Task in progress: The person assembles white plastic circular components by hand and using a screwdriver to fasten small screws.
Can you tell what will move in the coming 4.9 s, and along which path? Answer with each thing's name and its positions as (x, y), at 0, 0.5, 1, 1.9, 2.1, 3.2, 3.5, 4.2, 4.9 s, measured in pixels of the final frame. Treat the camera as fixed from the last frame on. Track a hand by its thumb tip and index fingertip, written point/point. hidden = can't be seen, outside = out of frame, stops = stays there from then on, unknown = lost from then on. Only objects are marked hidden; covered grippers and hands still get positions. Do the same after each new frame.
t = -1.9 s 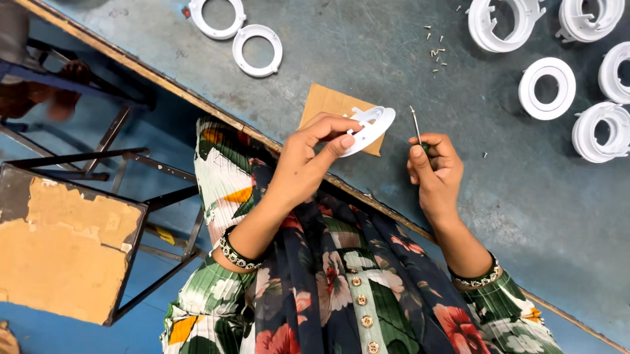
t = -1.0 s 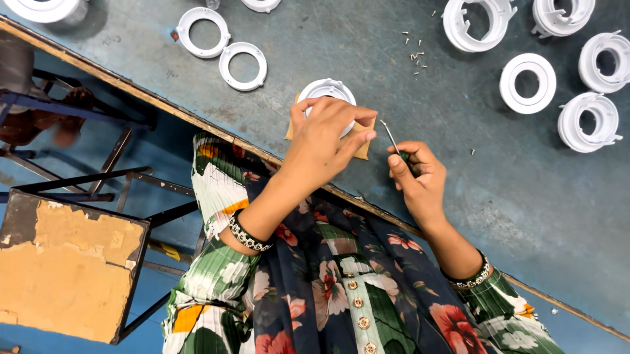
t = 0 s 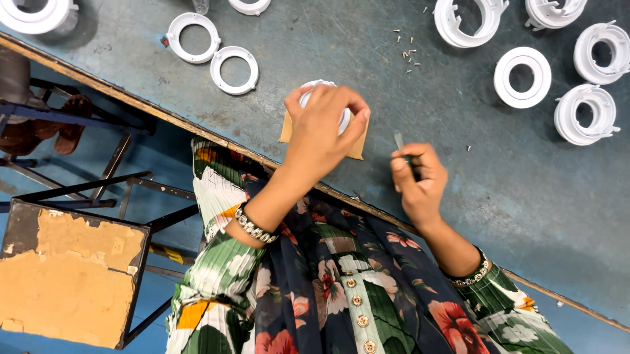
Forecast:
white plastic ring assembly: (322, 108) (321, 108) (320, 118) (360, 158) (352, 160) (358, 159) (350, 158) (346, 161) (349, 157)
green-handled screwdriver: (406, 157) (417, 150) (414, 154) (399, 149) (395, 153) (401, 147) (399, 145) (415, 136) (411, 167)
small silver screw: (375, 131) (378, 134) (378, 134) hidden hidden hidden hidden (392, 138) hidden
left hand: (365, 118)/(359, 113) (331, 138)/(323, 124) (309, 142)/(314, 136) (350, 174)/(358, 147) (349, 180)/(357, 142) (362, 195)/(369, 151) (357, 192)/(355, 147) (356, 192)/(350, 152) (360, 193)/(356, 153)
right hand: (397, 161)/(399, 155) (433, 153)/(409, 148) (388, 164)/(387, 154) (373, 158)/(377, 142) (370, 163)/(375, 145) (390, 150)/(390, 137) (387, 150)/(390, 136) (396, 140)/(399, 136) (390, 167)/(397, 164)

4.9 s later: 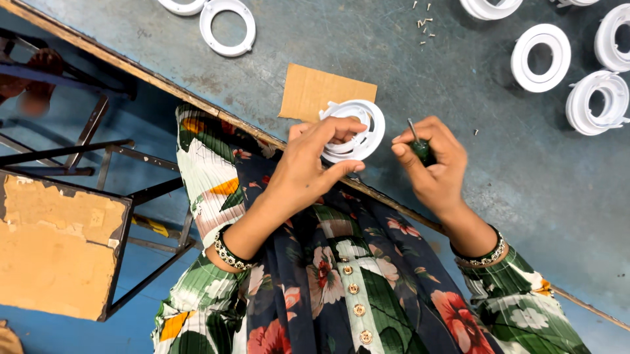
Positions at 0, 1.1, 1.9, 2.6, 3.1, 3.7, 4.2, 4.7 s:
white plastic ring assembly: (352, 131) (334, 130) (349, 136) (347, 135) (345, 105) (350, 84) stops
green-handled screwdriver: (417, 144) (419, 143) (391, 146) (391, 148) (415, 134) (411, 116) (405, 129) (405, 129)
small silver screw: hidden (388, 153) hidden hidden hidden (364, 134) stops
left hand: (362, 170)/(360, 127) (346, 165)/(337, 125) (361, 174)/(356, 134) (360, 173)/(355, 133) (353, 147)/(366, 134) (351, 124)/(359, 101) (353, 117)/(355, 108) (353, 113)/(355, 106)
right hand: (395, 144)/(402, 140) (391, 154)/(396, 150) (375, 155)/(376, 148) (375, 158)/(378, 151) (398, 139)/(400, 137) (396, 124)/(397, 123) (389, 136)/(393, 133) (390, 136)/(392, 131)

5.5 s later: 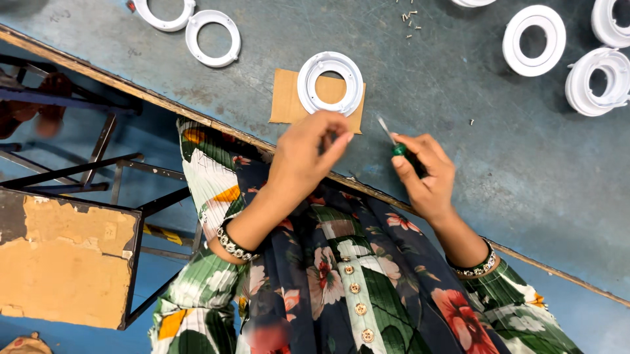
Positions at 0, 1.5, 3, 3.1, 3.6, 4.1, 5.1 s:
green-handled screwdriver: (396, 146) (380, 178) (376, 153) (376, 153) (377, 154) (375, 155) (374, 145)
left hand: (346, 141)/(340, 132) (354, 154)/(344, 123) (344, 114)/(340, 108) (345, 114)/(341, 109) (344, 117)/(340, 112) (345, 128)/(344, 105) (341, 128)/(342, 105)
right hand: (395, 157)/(397, 138) (368, 181)/(364, 147) (367, 159)/(360, 115) (368, 159)/(361, 115) (366, 159)/(361, 115) (365, 160)/(360, 117) (375, 149)/(368, 140)

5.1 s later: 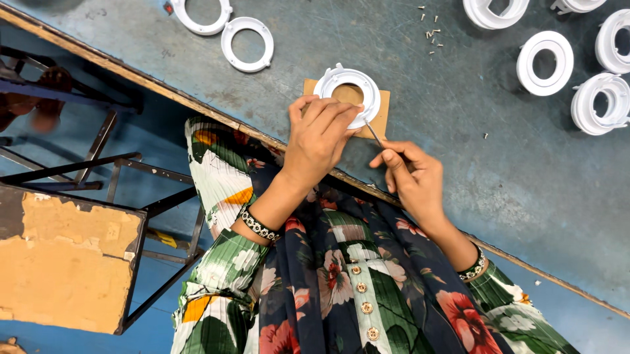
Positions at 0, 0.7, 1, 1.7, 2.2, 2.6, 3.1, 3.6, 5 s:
green-handled screwdriver: (384, 148) (392, 147) (396, 146) (394, 148) (393, 148) (391, 147) (392, 147) (389, 141) (396, 138)
right hand: (386, 152)/(378, 143) (394, 143)/(388, 142) (387, 152)/(398, 141) (387, 152)/(397, 142) (386, 153)/(400, 144) (392, 144)/(390, 144) (396, 143)/(385, 148) (396, 139)/(387, 144) (395, 139)/(399, 137)

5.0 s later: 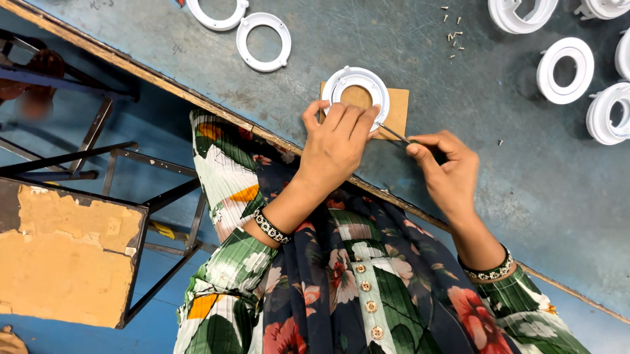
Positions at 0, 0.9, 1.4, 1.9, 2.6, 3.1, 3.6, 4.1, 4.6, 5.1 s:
white plastic ring assembly: (355, 98) (354, 98) (353, 98) (356, 99) (352, 91) (349, 91) (350, 96) (340, 125) (352, 97) (355, 99)
green-handled screwdriver: (409, 144) (403, 153) (404, 149) (425, 146) (429, 134) (426, 136) (433, 117) (452, 113) (412, 138) (409, 142)
small silver screw: hidden hidden hidden (401, 122) (403, 105) (400, 107) (410, 90) (439, 79) (380, 119) (384, 119)
left hand: (375, 132)/(374, 106) (373, 130)/(375, 106) (374, 128)/(375, 104) (376, 131)/(377, 104) (355, 121)/(347, 96) (350, 110)/(337, 93) (349, 120)/(335, 102) (281, 101)/(298, 93) (354, 134)/(358, 115) (373, 131)/(365, 106)
right hand: (408, 145)/(412, 143) (410, 142)/(395, 160) (408, 148)/(396, 148) (426, 149)/(423, 142) (424, 137)/(429, 127) (422, 139)/(426, 129) (434, 128)/(440, 111) (454, 120)/(454, 105) (415, 144)/(420, 131) (409, 149)/(407, 135)

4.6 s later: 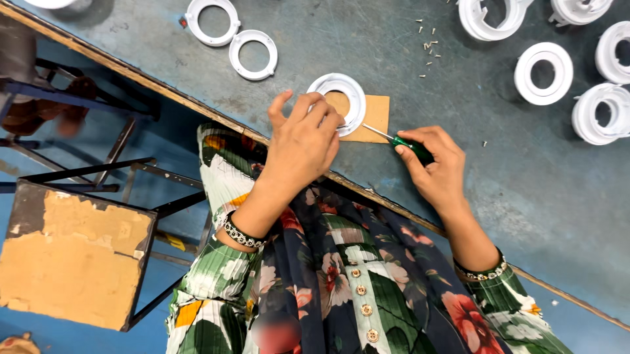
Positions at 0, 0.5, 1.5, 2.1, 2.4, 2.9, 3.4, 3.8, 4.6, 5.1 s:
white plastic ring assembly: (336, 104) (337, 105) (334, 108) (334, 108) (332, 108) (330, 109) (328, 108) (330, 110) (329, 111) (323, 111)
left hand: (340, 139)/(342, 121) (357, 135)/(347, 112) (359, 138)/(346, 114) (358, 138)/(348, 115) (356, 137)/(347, 115) (358, 135)/(346, 115) (355, 133)/(344, 113) (354, 134)/(346, 115) (353, 139)/(346, 119) (349, 140)/(341, 121)
right hand: (399, 147)/(402, 134) (393, 151)/(390, 138) (390, 153)/(390, 141) (386, 148)/(390, 146) (395, 142)/(396, 129) (396, 142)/(399, 143) (391, 141)/(398, 133) (401, 134)/(405, 148) (396, 144)/(405, 136) (386, 149)/(391, 137)

